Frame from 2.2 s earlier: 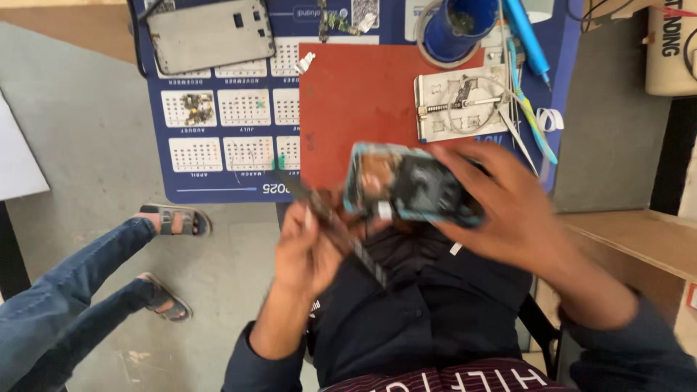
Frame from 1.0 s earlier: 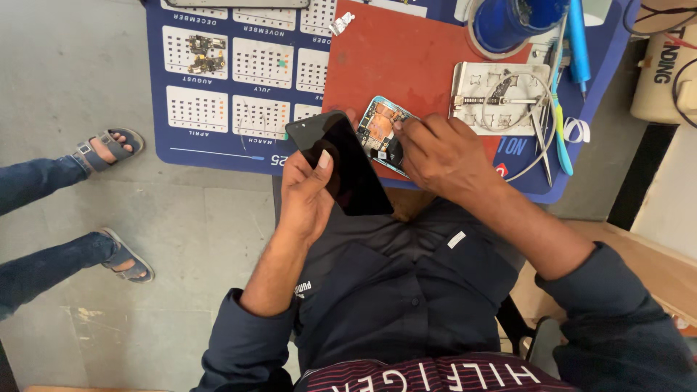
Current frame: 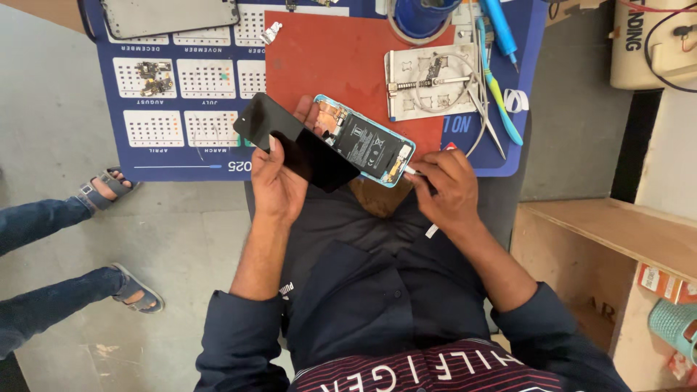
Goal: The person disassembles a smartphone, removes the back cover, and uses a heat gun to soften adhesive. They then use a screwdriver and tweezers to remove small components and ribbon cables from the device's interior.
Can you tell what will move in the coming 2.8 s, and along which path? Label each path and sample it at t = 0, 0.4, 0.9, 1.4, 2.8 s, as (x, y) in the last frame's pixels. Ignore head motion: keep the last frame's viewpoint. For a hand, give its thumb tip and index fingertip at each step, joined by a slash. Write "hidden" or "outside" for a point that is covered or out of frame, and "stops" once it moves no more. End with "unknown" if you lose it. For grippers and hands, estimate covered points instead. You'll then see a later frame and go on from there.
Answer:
opened light-blue smartphone body: (363, 142) (365, 148) (366, 148) (366, 147) (351, 159)
black phone display panel: (296, 143) (296, 145) (299, 145) (298, 144) (296, 162)
white charging cable: (482, 128) (482, 143) (486, 138) (484, 135) (511, 105)
left hand: (273, 134)/(294, 103) (273, 136)/(289, 104) (274, 138)/(291, 104) (274, 136)/(291, 104) (274, 155)/(298, 146)
right hand: (409, 173)/(414, 163) (401, 175)/(406, 167) (401, 171)/(408, 164) (398, 171)/(405, 163) (333, 144)/(328, 136)

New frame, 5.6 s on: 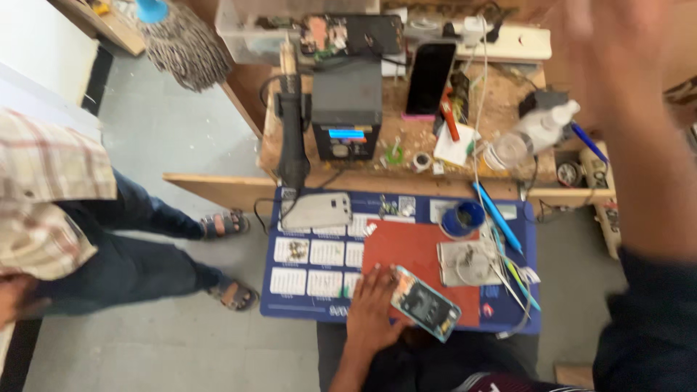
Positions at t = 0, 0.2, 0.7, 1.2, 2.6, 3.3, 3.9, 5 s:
opened light-blue smartphone body: (425, 304) (423, 310) (422, 314) (413, 308) (394, 304) stops
blue electric screwdriver: (498, 218) (498, 218) (498, 218) (498, 218) (467, 273) (458, 276) (444, 278) (443, 281)
small charging port circuit board: hidden hidden (446, 326) (443, 313) (429, 308) stops
left hand: (417, 324)/(398, 274) (421, 326)/(394, 278) (420, 340)/(414, 285) (421, 332)/(410, 286) (437, 333)/(428, 285) (434, 332)/(423, 286) stops
right hand: (576, 61)/outside (518, 321)/(496, 274) (516, 333)/(508, 317) (523, 251)/(523, 241) (450, 279)/(506, 250) (443, 286)/(475, 267) (445, 284)/(453, 269) (451, 284)/(454, 274)

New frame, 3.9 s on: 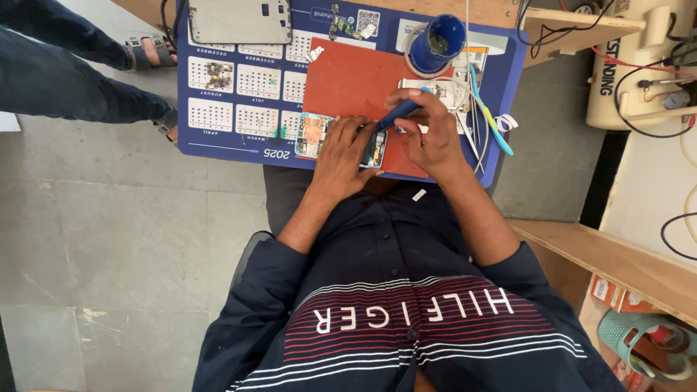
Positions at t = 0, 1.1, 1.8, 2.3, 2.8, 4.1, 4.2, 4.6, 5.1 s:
blue electric screwdriver: (401, 111) (399, 116) (404, 118) (422, 114) (425, 130) (413, 136) (415, 135) (415, 136) (425, 134)
left hand: (381, 173)/(376, 122) (379, 170)/(372, 124) (370, 140)/(372, 122) (379, 129)/(374, 124) (372, 104)/(370, 100) (371, 151)/(376, 140) (371, 151)/(377, 140) (372, 153)/(377, 140) (379, 151)/(378, 143)
right hand: (401, 116)/(411, 89) (407, 117)/(411, 97) (405, 119)/(422, 99) (422, 120)/(460, 88) (424, 134)/(457, 105) (411, 140)/(428, 124) (412, 137)/(433, 121) (413, 140)/(433, 122) (424, 138)/(459, 110)

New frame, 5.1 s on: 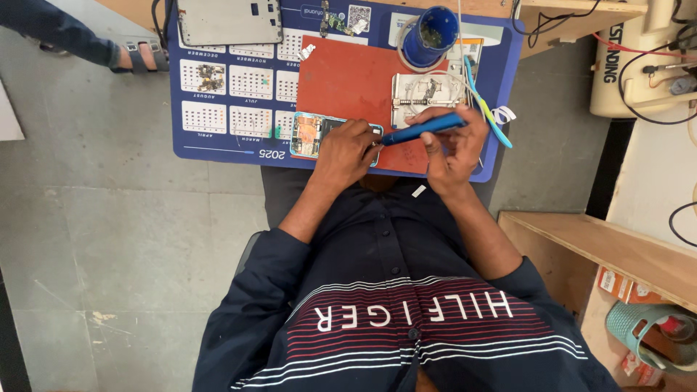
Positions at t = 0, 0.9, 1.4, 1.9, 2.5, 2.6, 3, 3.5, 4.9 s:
opened light-blue smartphone body: (330, 134) (347, 142) (329, 137) (346, 143) (341, 139) (341, 139) (336, 137) (334, 132) (337, 139)
blue electric screwdriver: (424, 128) (428, 133) (436, 130) (423, 141) (401, 158) (396, 161) (403, 156) (400, 162) (450, 132)
left hand: (378, 148)/(376, 140) (366, 118)/(368, 108) (376, 146)/(373, 140) (364, 102)/(365, 95) (362, 131)/(366, 120) (361, 135)/(365, 123) (366, 158)/(370, 133) (362, 161)/(366, 149) (369, 138)/(367, 133)
right hand: (423, 133)/(457, 103) (428, 136)/(469, 106) (440, 133)/(486, 102) (422, 146)/(458, 115) (394, 163)/(408, 154) (388, 165)/(400, 158) (398, 158)/(412, 150) (394, 162)/(406, 160) (454, 135)/(508, 108)

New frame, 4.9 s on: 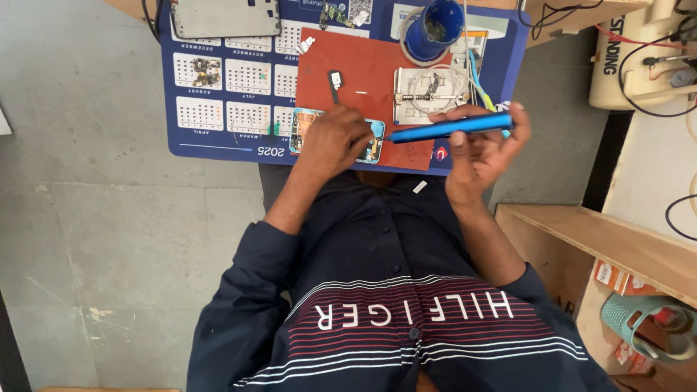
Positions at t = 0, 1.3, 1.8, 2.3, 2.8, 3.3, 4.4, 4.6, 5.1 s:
white charging cable: (472, 82) (472, 82) (472, 82) (472, 82) (472, 82) (472, 82) (472, 82) (472, 82) (486, 130)
blue electric screwdriver: (450, 128) (459, 136) (423, 126) (397, 78) (386, 91) stops
small charging port circuit board: (375, 145) (368, 144) (368, 144) (367, 144) (367, 144) (367, 146) (362, 151) (364, 156) (360, 156)
left hand: (368, 134)/(366, 129) (373, 162)/(370, 137) (360, 161)/(361, 134) (361, 163)/(360, 136) (364, 163)/(363, 135) (363, 165)/(362, 138) (365, 157)/(360, 144) (364, 159)/(360, 145) (361, 159)/(354, 139)
right hand: (454, 132)/(510, 105) (449, 140)/(486, 103) (405, 122)/(415, 73) (365, 83)/(362, 39) (371, 137)/(371, 131) (377, 153)/(373, 150) (379, 166)/(377, 156) (375, 170)/(376, 158) (436, 201)/(436, 183)

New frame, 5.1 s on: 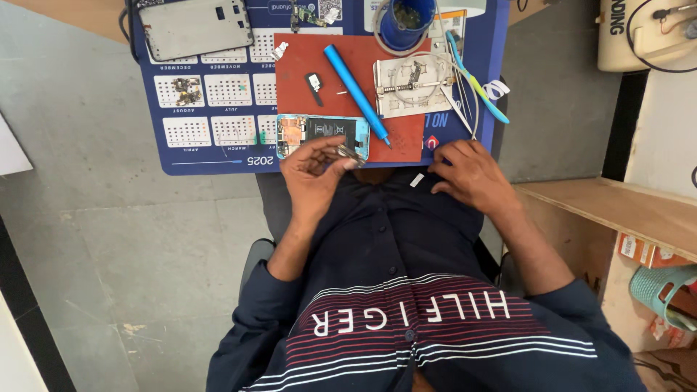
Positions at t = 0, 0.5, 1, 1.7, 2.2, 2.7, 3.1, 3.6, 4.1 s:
white charging cable: (476, 114) (475, 118) (444, 121) (447, 118) (448, 118) stops
small charging port circuit board: (350, 155) (373, 167) (372, 155) (385, 161) (385, 163) (385, 162) (386, 164) (388, 169) (391, 172)
left hand: (352, 157)/(342, 137) (369, 172)/(360, 164) (367, 164)/(370, 153) (374, 171)/(375, 152) (375, 171)/(376, 153) (374, 171)/(376, 155) (376, 172)/(376, 156) (380, 177)/(379, 161) (384, 179)/(384, 166)
right hand: (435, 190)/(434, 172) (430, 172)/(418, 154) (398, 168)/(393, 158) (398, 173)/(403, 161) (397, 174)/(402, 162) (398, 173)/(403, 161) (395, 175)/(400, 161) (399, 176)/(403, 166) (400, 175)/(402, 168)

